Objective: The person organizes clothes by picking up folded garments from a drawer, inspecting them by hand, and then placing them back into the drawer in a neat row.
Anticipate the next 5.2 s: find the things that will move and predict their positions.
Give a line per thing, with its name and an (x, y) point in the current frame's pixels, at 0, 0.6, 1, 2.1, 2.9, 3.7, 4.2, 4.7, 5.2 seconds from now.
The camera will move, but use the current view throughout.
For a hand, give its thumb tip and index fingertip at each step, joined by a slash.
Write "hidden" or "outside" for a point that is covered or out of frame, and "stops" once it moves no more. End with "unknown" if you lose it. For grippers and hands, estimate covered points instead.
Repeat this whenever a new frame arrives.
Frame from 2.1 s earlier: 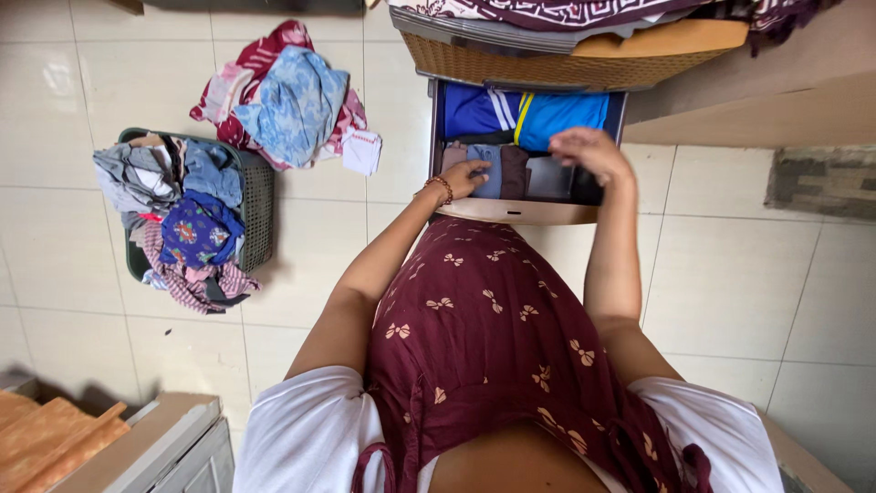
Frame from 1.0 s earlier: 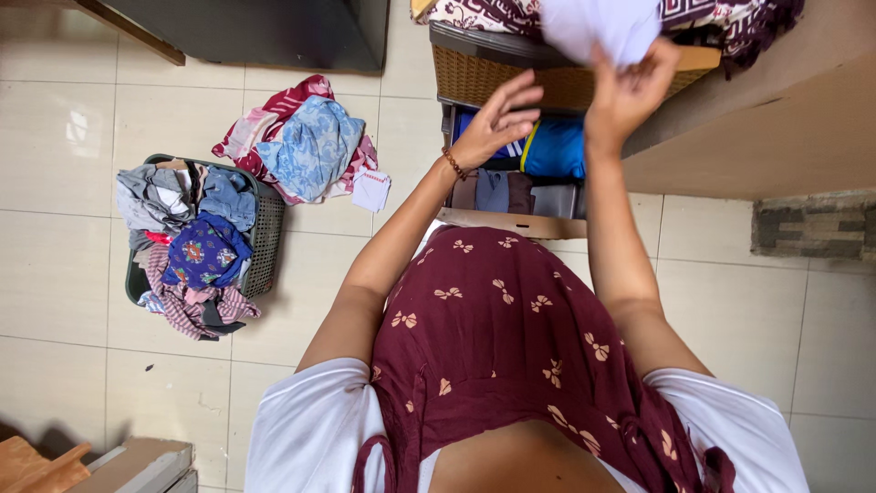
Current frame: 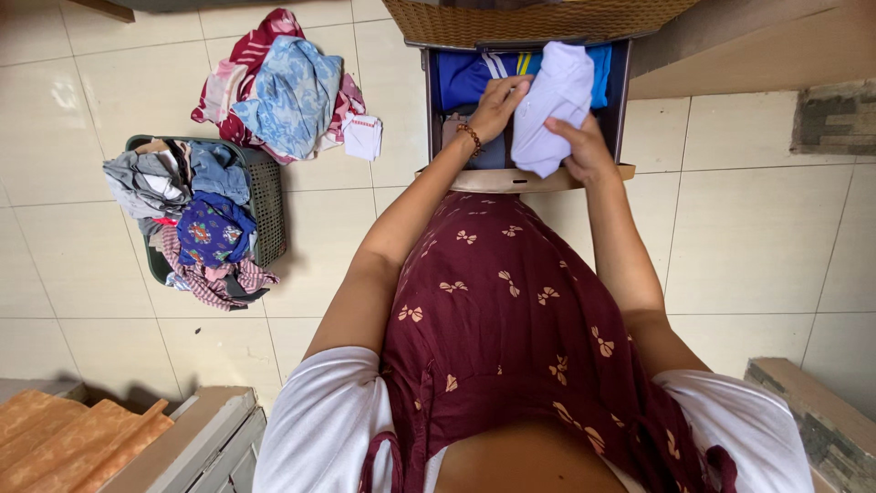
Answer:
folded white garment: (553, 108) (518, 124) (528, 121) (544, 139) stops
left hand: (521, 90)/(526, 81) (503, 151)/(514, 142) (495, 160)/(494, 149) (490, 160)/(492, 151) (489, 159)/(491, 151) (480, 159)/(480, 142) (453, 160)/(451, 140) (447, 168)/(447, 149) (462, 180)/(462, 164)
right hand: (549, 123)/(550, 97) (518, 137)/(541, 109) (530, 132)/(545, 110) (527, 144)/(555, 112) (547, 148)/(558, 112) (622, 31)/(606, 19) unknown

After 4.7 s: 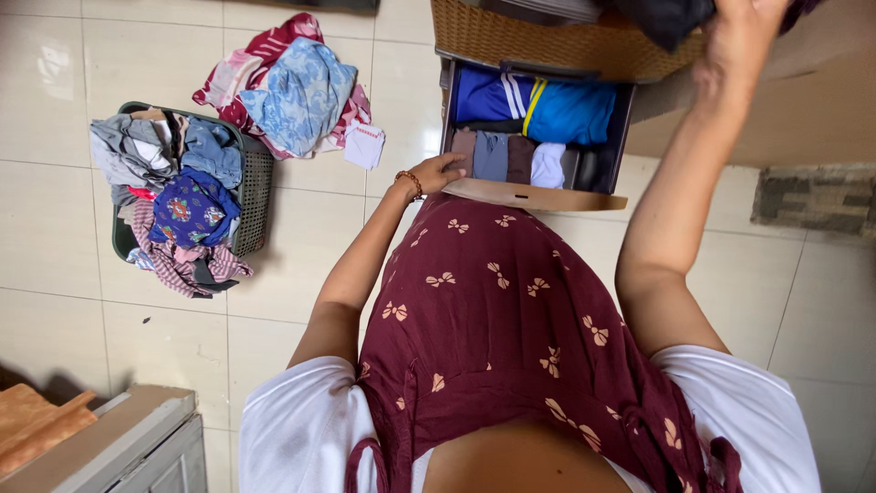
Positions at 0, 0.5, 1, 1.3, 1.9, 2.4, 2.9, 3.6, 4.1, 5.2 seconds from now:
folded black garment: hidden (588, 160) (569, 157) (574, 152) (580, 153) (579, 149) (580, 155) (579, 162) (571, 160) (571, 160)
left hand: (464, 175)/(464, 158) (476, 189)/(476, 175) (487, 190)/(488, 178) (489, 185)/(489, 174) (514, 187)/(515, 174) (503, 189)/(505, 176) (492, 188)/(492, 174) (469, 184)/(466, 174) (433, 177)/(432, 166) (440, 167)/(439, 168)

